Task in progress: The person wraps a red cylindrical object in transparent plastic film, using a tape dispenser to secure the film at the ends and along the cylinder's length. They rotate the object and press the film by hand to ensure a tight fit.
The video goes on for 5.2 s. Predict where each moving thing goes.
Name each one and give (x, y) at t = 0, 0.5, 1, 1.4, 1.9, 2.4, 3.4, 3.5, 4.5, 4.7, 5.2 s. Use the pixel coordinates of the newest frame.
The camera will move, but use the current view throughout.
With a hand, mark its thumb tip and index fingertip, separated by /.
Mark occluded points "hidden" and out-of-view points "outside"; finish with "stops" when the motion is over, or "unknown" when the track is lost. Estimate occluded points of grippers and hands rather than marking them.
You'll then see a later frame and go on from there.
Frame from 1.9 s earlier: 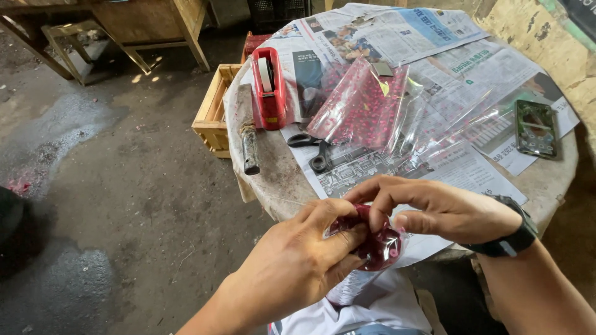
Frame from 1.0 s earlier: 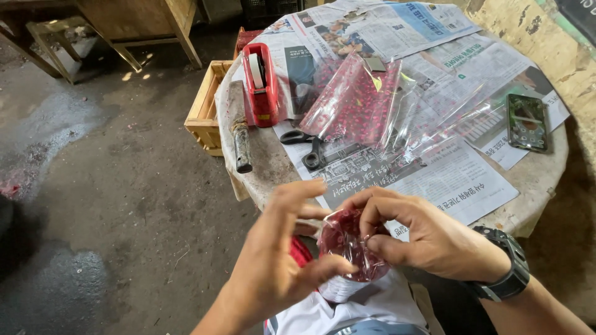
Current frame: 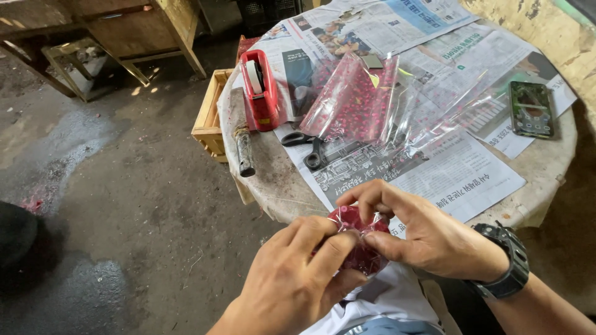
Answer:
red cylinder wrapped in clear film: (359, 242) (363, 248) (343, 245) (350, 249) (322, 238) (343, 253) (333, 245) (337, 241) (346, 230) (339, 229) (332, 233)
left hand: (368, 273)/(350, 242) (384, 294)/(360, 247) (375, 267)/(342, 236) (388, 285)/(366, 253) (315, 268)/(327, 242) (326, 289)/(340, 265) (319, 297)/(337, 260) (307, 292)/(325, 249) (254, 88)/(250, 92) (252, 92)/(259, 99) (251, 93)/(259, 100)
right hand: (364, 235)/(364, 226) (365, 242)/(345, 235) (349, 231)/(339, 233) (357, 233)/(348, 240) (333, 218)/(325, 222) (366, 242)/(349, 238) (360, 278)/(348, 239) (360, 276)/(349, 237) (376, 251)/(358, 238) (376, 248)/(351, 234) (369, 252)/(345, 236)

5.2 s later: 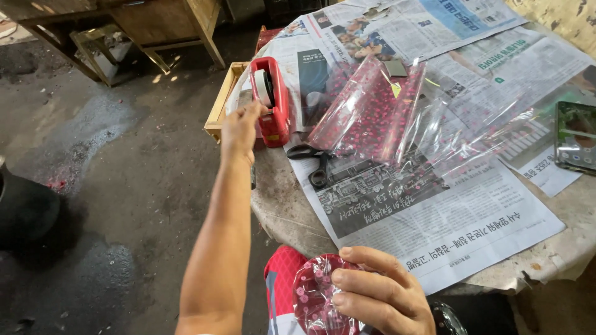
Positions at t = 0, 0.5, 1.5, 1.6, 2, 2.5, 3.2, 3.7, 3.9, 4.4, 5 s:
red cylinder wrapped in clear film: (322, 296) (317, 294) (311, 299) (303, 320) outside outside outside outside outside outside (327, 329)
left hand: (258, 103)/(266, 109) (268, 129)/(276, 138) outside outside outside outside outside/(325, 334) (331, 320)/(321, 317) (339, 324)/(324, 323) (337, 285)/(330, 263) outside
right hand: (362, 331)/(338, 300) (352, 325)/(333, 296) outside/(324, 297) outside/(325, 302) outside/(322, 315) outside/(324, 321) outside/(331, 327) outside/(335, 330) outside outside outside/(322, 282)

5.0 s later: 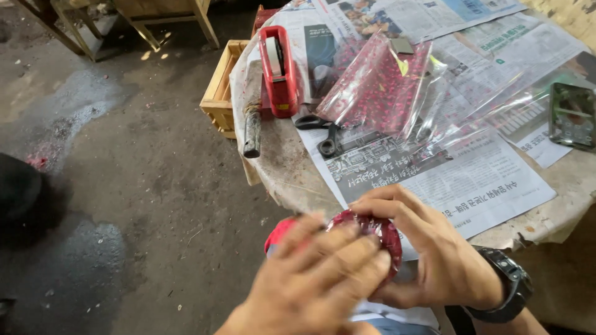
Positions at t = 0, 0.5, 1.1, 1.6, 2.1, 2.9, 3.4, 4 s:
red cylinder wrapped in clear film: (369, 244) (364, 257) (369, 256) (371, 248) (381, 250) (396, 237) (396, 244) (400, 244)
left hand: (363, 325)/(378, 247) (340, 326)/(358, 238) (331, 302)/(349, 216) (389, 283)/(333, 242) (270, 114)/(273, 122) (281, 70)/(289, 80) (284, 92)/(290, 106) (305, 128)/(322, 140)
right hand: (363, 289)/(357, 210) (369, 305)/(364, 207) (385, 309)/(384, 211) (378, 306)/(389, 229) (396, 281)/(392, 245) (409, 265)/(403, 236) (409, 280)/(405, 237) (397, 285)/(411, 231)

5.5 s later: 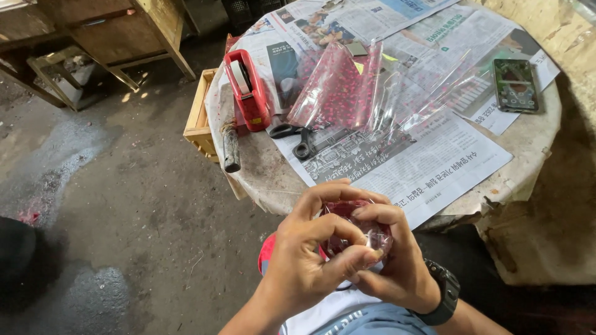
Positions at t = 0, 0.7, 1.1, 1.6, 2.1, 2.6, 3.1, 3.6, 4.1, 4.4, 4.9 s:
red cylinder wrapped in clear film: (356, 236) (351, 246) (354, 246) (345, 254) (351, 240) (347, 242) (349, 240) (346, 236) (345, 231) (354, 225) (347, 222)
left hand: (371, 251)/(364, 250) (356, 213)/(349, 217) (360, 209)/(355, 212) (345, 206)/(337, 196) (333, 299)/(339, 235) (348, 331)/(349, 240) (328, 309)/(344, 223) (218, 156)/(235, 136) (239, 80)/(238, 97) (236, 71)/(245, 82) (255, 119)/(261, 124)
right hand: (350, 272)/(360, 218) (350, 288)/(355, 218) (355, 289)/(377, 209) (340, 297)/(364, 215) (337, 283)/(337, 203) (338, 289)/(336, 204) (345, 290)/(340, 202) (363, 282)/(350, 189) (348, 262)/(349, 198) (364, 243)/(359, 206) (342, 262)/(350, 191)

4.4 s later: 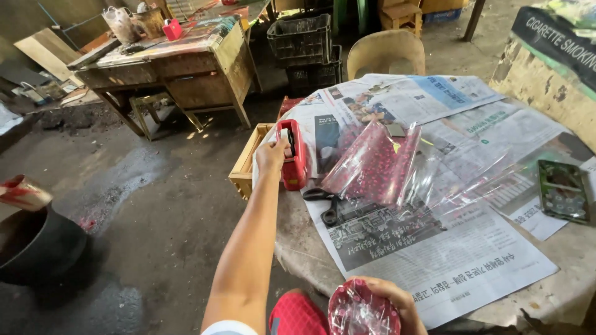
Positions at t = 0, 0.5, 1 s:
red cylinder wrapped in clear film: (363, 311) (356, 306) (347, 319)
left hand: (285, 142)/(290, 151) (293, 183)/(297, 187) (278, 192)/(284, 195)
right hand: (370, 333)/(371, 291) outside/(364, 275) outside/(356, 288)

